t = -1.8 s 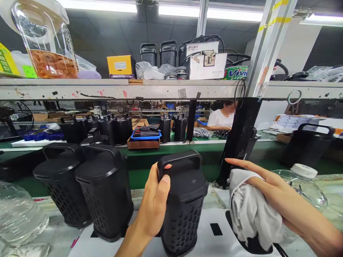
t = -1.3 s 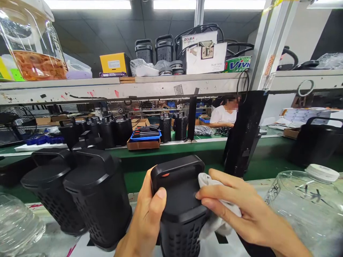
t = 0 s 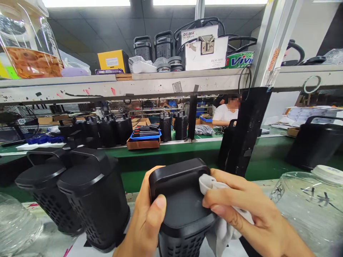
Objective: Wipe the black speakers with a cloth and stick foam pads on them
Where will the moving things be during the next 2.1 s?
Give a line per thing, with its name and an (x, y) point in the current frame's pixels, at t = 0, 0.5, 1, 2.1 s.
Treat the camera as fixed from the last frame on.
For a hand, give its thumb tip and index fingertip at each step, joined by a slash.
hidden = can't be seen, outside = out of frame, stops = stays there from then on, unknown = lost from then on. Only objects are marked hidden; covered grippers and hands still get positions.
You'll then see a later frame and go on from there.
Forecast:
light grey cloth: (224, 218) (223, 217) (226, 220) (248, 189)
left hand: (161, 186)/(164, 167) (162, 188)/(166, 168) (162, 188)/(165, 167) (155, 179)/(161, 172)
right hand: (214, 202)/(208, 213) (213, 202)/(206, 213) (217, 208)/(205, 217) (239, 153)/(237, 151)

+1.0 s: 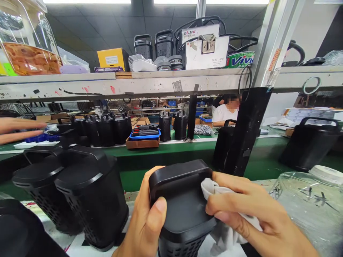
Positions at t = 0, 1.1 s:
light grey cloth: (226, 220) (248, 189)
left hand: (161, 188)/(165, 167) (155, 179)/(160, 172)
right hand: (216, 208)/(205, 217) (239, 153)/(236, 151)

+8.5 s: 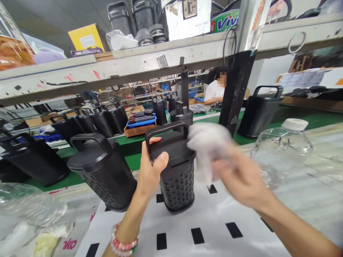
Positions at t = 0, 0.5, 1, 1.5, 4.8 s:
black speaker with handle: (174, 170) (174, 171) (176, 171) (171, 172) (191, 175)
light grey cloth: (208, 145) (190, 157) (229, 156) (187, 171) hidden
left hand: (163, 152)/(159, 141) (166, 157)/(161, 142) (168, 159)/(163, 143) (169, 158)/(162, 143) (189, 177)/(173, 148)
right hand: (206, 157)/(198, 137) (196, 157)/(181, 148) (232, 136)/(222, 130) (212, 170)/(180, 157) unknown

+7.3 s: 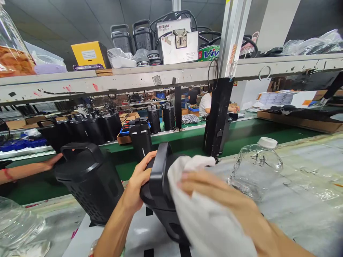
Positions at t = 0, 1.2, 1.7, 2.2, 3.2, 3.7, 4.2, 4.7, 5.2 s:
black speaker with handle: (163, 194) (184, 197) (188, 195) (201, 203) (204, 212) (189, 194) (186, 198) (190, 192) (187, 197)
light grey cloth: (204, 211) (232, 173) (244, 184) (256, 144) (273, 130) (282, 123) (183, 154) (225, 149) (215, 190)
clear plastic bottle with white cap: (255, 169) (255, 169) (255, 169) (249, 175) (252, 162) (254, 156) (240, 155) stops
left hand: (161, 165)/(163, 151) (174, 161)/(179, 153) (195, 187)/(182, 155) (212, 230)/(194, 170) (207, 246)/(202, 198) (185, 217)/(187, 167) (189, 190)/(181, 160) (192, 192)/(184, 164) (198, 189)/(187, 165)
right hand: (211, 223)/(183, 185) (236, 159)/(224, 155) (249, 168)/(220, 152) (259, 152)/(243, 144) unknown

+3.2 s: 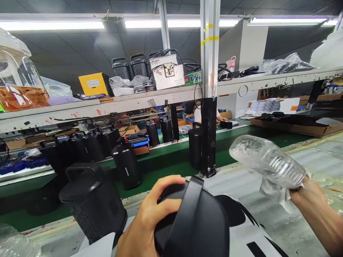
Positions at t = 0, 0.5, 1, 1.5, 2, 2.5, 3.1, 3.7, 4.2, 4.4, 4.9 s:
black speaker with handle: (193, 223) (180, 207) (178, 212) (181, 206) (179, 210) (182, 203) (179, 208) (176, 213) (171, 212) stops
light grey cloth: (255, 142) (261, 135) (176, 169) (212, 163) (203, 203) (205, 177) (215, 187) (209, 226) stops
clear plastic bottle with white cap: (243, 173) (244, 167) (223, 168) stops
left hand: (196, 255)/(191, 210) (176, 228)/(179, 181) (180, 204)/(175, 175) (181, 205)/(177, 179) (187, 202)/(180, 180) (188, 205)/(180, 181) (174, 208)/(175, 174) (168, 216)/(174, 178) stops

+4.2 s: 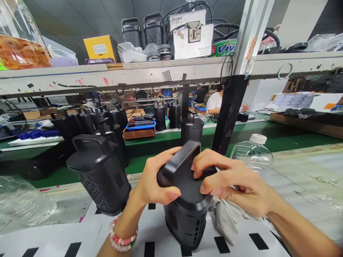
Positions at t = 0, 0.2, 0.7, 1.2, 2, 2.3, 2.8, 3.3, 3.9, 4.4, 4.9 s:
left hand: (185, 202)/(189, 162) (186, 201)/(189, 162) (186, 201)/(189, 163) (186, 200)/(190, 164) (185, 202)/(190, 165) (185, 201)/(190, 164) (190, 200)/(186, 171) (187, 198)/(187, 168) (188, 196)/(188, 168) (186, 196)/(188, 167) (189, 199)/(187, 168)
right hand: (213, 193)/(201, 200) (215, 191)/(204, 199) (215, 194)/(203, 202) (216, 193)/(205, 201) (210, 186)/(206, 196) (211, 186)/(204, 197) (207, 189)/(213, 186) (204, 189)/(214, 188) (202, 183)/(224, 188) (203, 182)/(222, 190) (207, 181)/(228, 191)

